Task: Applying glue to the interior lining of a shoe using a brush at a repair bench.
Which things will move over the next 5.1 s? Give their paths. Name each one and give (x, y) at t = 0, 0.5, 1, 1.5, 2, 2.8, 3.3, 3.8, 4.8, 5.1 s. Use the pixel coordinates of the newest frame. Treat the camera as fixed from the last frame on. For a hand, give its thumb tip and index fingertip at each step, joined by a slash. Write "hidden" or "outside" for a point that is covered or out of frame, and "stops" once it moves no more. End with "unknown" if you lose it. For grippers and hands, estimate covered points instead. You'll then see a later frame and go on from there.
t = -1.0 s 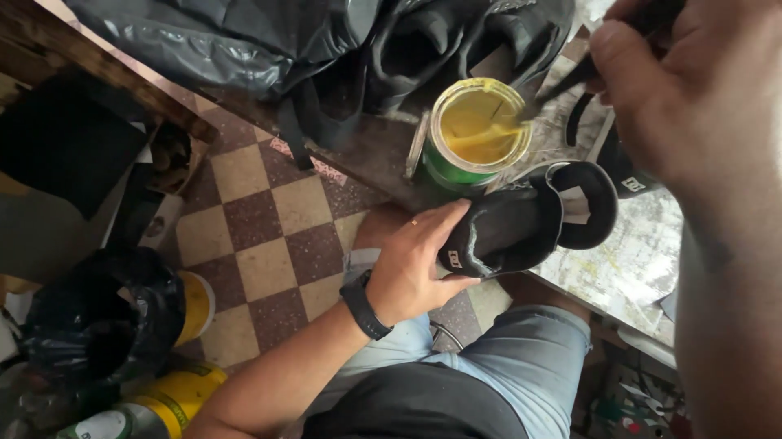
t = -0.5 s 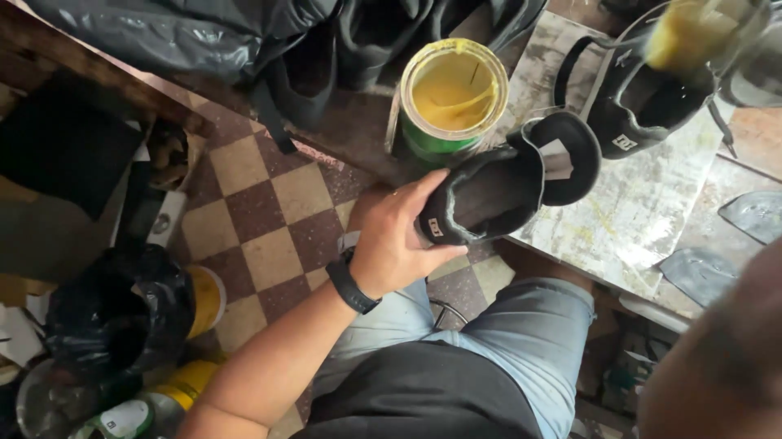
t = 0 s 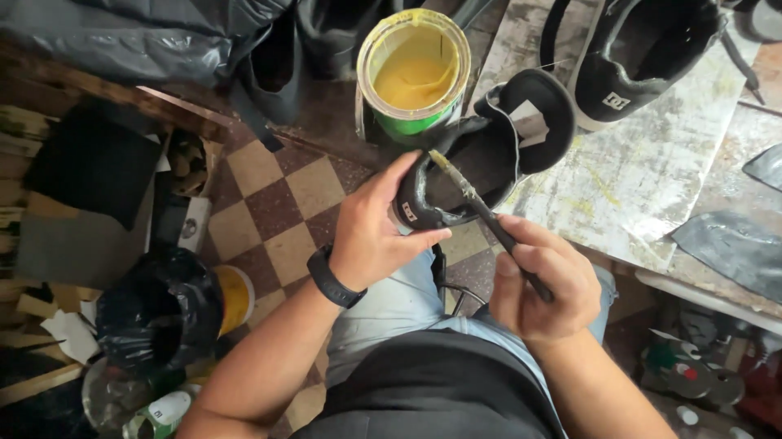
black DC sneaker: (483, 156) (486, 161) (489, 165) (487, 166) (492, 166) (510, 183) (512, 198) (510, 197) (507, 184) (508, 181)
black-handled glue brush: (489, 222) (502, 226) (483, 203) (513, 231) (515, 223) (500, 242) (526, 273) (528, 296) (542, 291) (554, 305)
left hand: (450, 232)/(416, 153) (447, 232)/(418, 154) (445, 232)/(419, 156) (448, 235)/(419, 154) (446, 232)/(421, 153) (422, 218)/(435, 178) (416, 221)/(455, 205) (396, 237)/(441, 189) (431, 239)/(430, 173) (430, 236)/(429, 171)
right hand: (496, 262)/(518, 259) (502, 247)/(519, 247) (491, 204)/(494, 204) (528, 245)/(543, 244) (518, 232)/(531, 225) (515, 248)/(528, 236) (519, 271)/(523, 257) (550, 321)/(557, 314) (593, 307)/(612, 296) (606, 320)/(628, 304)

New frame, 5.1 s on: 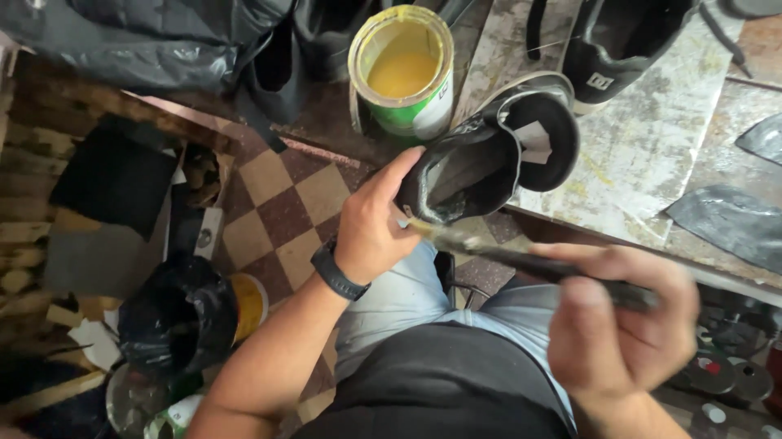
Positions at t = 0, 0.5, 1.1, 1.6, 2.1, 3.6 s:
black DC sneaker: (489, 155) (479, 162) outside (685, 44) stops
black-handled glue brush: (532, 263) (693, 319) outside (758, 160) (492, 53) outside
round metal can lid: (354, 109) (354, 109) (354, 109) (354, 109) (337, 97) (361, 19)
left hand: (424, 219)/(416, 153) (447, 230)/(417, 155) (736, 121)/(670, 60) (389, 172)/(386, 159) (323, 124)/(327, 118) (344, 46)/(359, 26)
right hand: (579, 272)/(601, 257) outside/(780, 365) outside outside/(744, 210) (502, 142)/(528, 93) outside

